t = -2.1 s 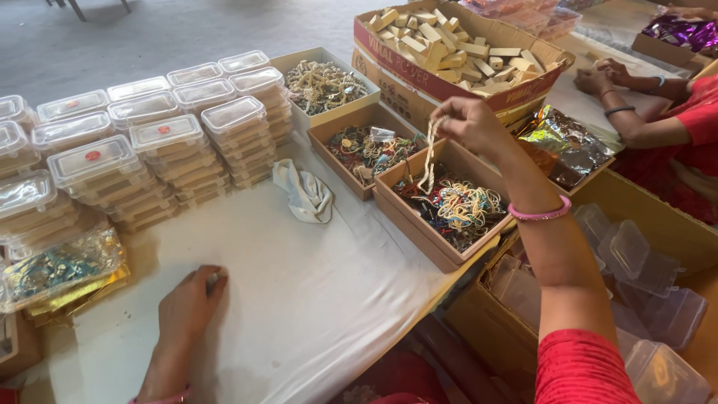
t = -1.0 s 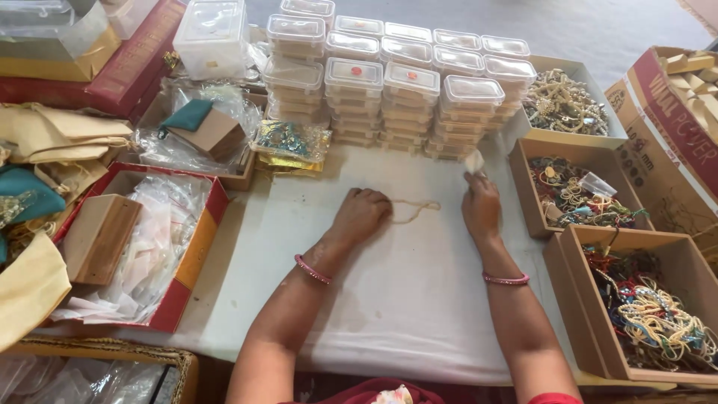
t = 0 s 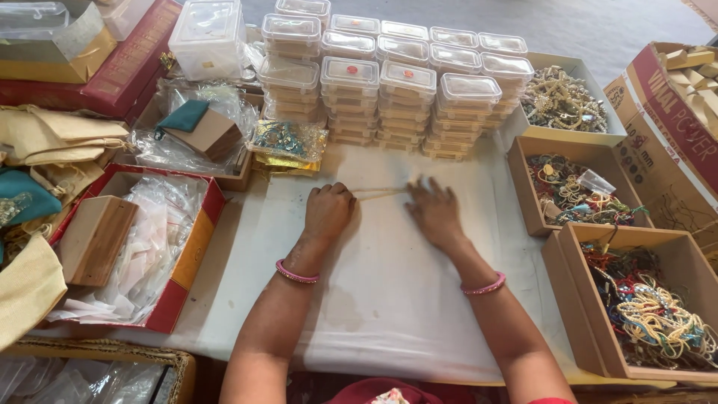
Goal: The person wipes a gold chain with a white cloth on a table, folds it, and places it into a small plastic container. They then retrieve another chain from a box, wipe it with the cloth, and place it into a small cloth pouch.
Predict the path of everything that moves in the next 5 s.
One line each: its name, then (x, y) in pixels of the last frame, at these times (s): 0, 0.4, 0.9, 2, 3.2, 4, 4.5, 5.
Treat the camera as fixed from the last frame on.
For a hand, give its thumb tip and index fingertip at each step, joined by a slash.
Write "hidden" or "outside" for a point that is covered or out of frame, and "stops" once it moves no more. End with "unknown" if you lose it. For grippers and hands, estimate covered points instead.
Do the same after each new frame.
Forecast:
gold beaded chain: (384, 193) (385, 197) (396, 199) (412, 197) (386, 201) (389, 203) (430, 197) (398, 206)
white cloth: (416, 184) (413, 167) (446, 181) (356, 185) (416, 177) (418, 180) (374, 194) (445, 171)
left hand: (352, 199)/(349, 201) (365, 214)/(360, 212) (357, 208)/(351, 208) (354, 206)/(350, 205) (361, 213)/(356, 211) (365, 212)/(360, 210) (361, 209)/(359, 195) (359, 212)/(360, 195)
right hand: (411, 207)/(410, 184) (409, 205)/(409, 178) (443, 198)/(442, 182) (360, 233)/(359, 201) (413, 200)/(417, 189) (414, 203)/(418, 189) (389, 217)/(382, 200) (437, 196)/(438, 184)

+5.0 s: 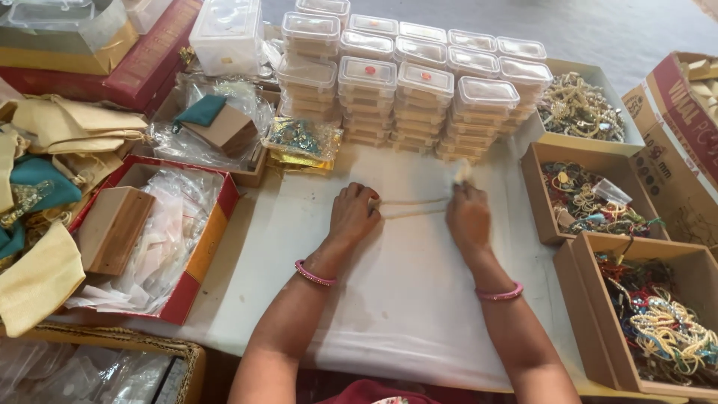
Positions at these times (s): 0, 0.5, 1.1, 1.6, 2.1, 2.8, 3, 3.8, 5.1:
gold beaded chain: (413, 208) (411, 207) (390, 207) (394, 209) (406, 206) (399, 205) (411, 205) stops
white cloth: (460, 174) (456, 182) (411, 181) (407, 177) (458, 173) (431, 175) (466, 173) (464, 175) (392, 189)
left hand: (374, 212)/(375, 195) (374, 215)/(372, 194) (374, 209)/(367, 201) (377, 208)/(366, 204) (372, 208)/(364, 203) (371, 206)/(363, 201) (370, 205)/(363, 201) (369, 206)/(363, 200) (376, 212)/(375, 212)
right hand: (453, 199)/(454, 187) (460, 205)/(452, 193) (401, 217)/(406, 191) (405, 216)/(407, 192) (439, 201)/(456, 180) (414, 212)/(430, 185) (451, 200)/(462, 181) (437, 203)/(458, 180) (386, 231)/(394, 199)

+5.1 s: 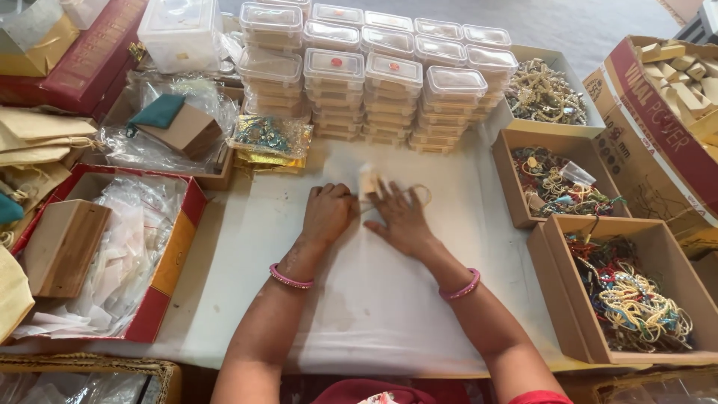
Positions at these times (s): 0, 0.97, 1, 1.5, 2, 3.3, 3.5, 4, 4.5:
gold beaded chain: (387, 198) (385, 199) (387, 199) (365, 207) (393, 201) (382, 198) (395, 200) (378, 190) (394, 192)
white cloth: (369, 182) (420, 166) (428, 165) (368, 189) (454, 161) (422, 167) (465, 168) (434, 185) (472, 180)
left hand: (354, 206)/(353, 206) (352, 203)/(349, 200) (353, 203)/(348, 200) (350, 206)/(342, 176) (351, 207)/(348, 186) (355, 207)/(346, 201) (356, 199)/(347, 198) (374, 179)/(374, 171) (377, 183)/(381, 177)
right hand: (366, 225)/(372, 192) (413, 195)/(423, 176) (419, 192)/(429, 175) (377, 221)/(380, 190) (430, 185)/(447, 171) (396, 202)/(410, 174) (437, 188)/(456, 171) (385, 179)/(389, 159) (386, 189)/(390, 163)

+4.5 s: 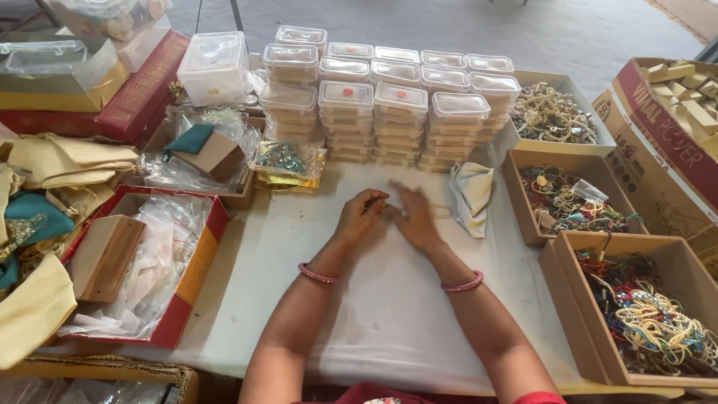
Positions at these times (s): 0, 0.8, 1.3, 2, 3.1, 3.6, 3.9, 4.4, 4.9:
gold beaded chain: (397, 211) (387, 218) (372, 201) (375, 198) (377, 206) (375, 208) (383, 210) (397, 211) (383, 206)
left hand: (381, 203)/(385, 197) (381, 199)/(380, 207) (370, 205)/(373, 182) (371, 204)/(373, 183) (374, 197)/(379, 200) (374, 196)/(379, 202) (377, 202)/(380, 208) (384, 203)/(383, 211) (382, 205)/(387, 203)
right hand: (388, 208)/(392, 183) (394, 214)/(394, 207) (386, 223)/(379, 216) (383, 221)/(380, 211) (389, 208)/(392, 202) (385, 220)/(381, 216) (391, 214)/(388, 210) (388, 211)/(392, 204) (385, 213)/(378, 194)

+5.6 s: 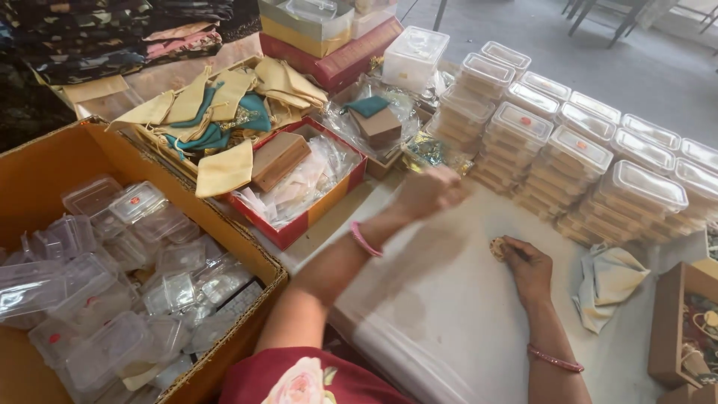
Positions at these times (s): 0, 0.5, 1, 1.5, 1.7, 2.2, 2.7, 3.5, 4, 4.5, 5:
small clear plastic bag: hidden hidden hidden hidden hidden hidden (325, 128) (467, 220) (471, 220) (478, 222) (475, 238)
left hand: (461, 194)/(454, 185) (333, 146)/(332, 142) (354, 104)/(352, 104) (437, 156)/(444, 157) (388, 120)/(395, 117) (336, 134)/(315, 126) (324, 127)/(325, 123) (471, 210)/(482, 203) (451, 237)/(461, 231) (470, 229)/(473, 220) (472, 233)/(473, 231)
right hand: (504, 248)/(504, 237) (504, 248)/(505, 237) (504, 248)/(504, 238) (505, 248)/(503, 239) (503, 247)/(502, 238) (500, 246)/(500, 235) (502, 251)/(501, 241) (504, 252)/(503, 243) (505, 254)/(503, 245) (503, 253)/(499, 241) (499, 261)/(488, 240)

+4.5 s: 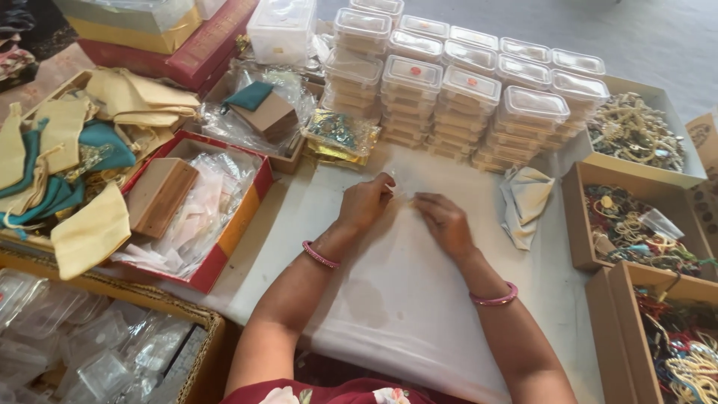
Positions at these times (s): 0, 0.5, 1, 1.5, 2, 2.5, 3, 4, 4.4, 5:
small clear plastic bag: (395, 184) (398, 201) (405, 210) (418, 212) (397, 197) (407, 201) (409, 198) (414, 199) (418, 201) (429, 197)
left hand: (390, 194)/(390, 184) (393, 198)/(393, 195) (405, 214)/(409, 202) (414, 218)/(419, 207) (402, 211)/(411, 195) (409, 206)/(418, 194) (408, 203)/(420, 190) (407, 208)/(421, 191) (417, 216)/(424, 181) (416, 196)/(425, 192)
right hand: (426, 208)/(419, 199) (424, 217)/(409, 201) (413, 217)/(410, 209) (422, 218)/(428, 212) (411, 217)/(405, 208) (414, 213)/(414, 201) (424, 211)/(413, 202) (416, 215)/(412, 209) (424, 208)/(419, 197) (424, 204)/(431, 197)

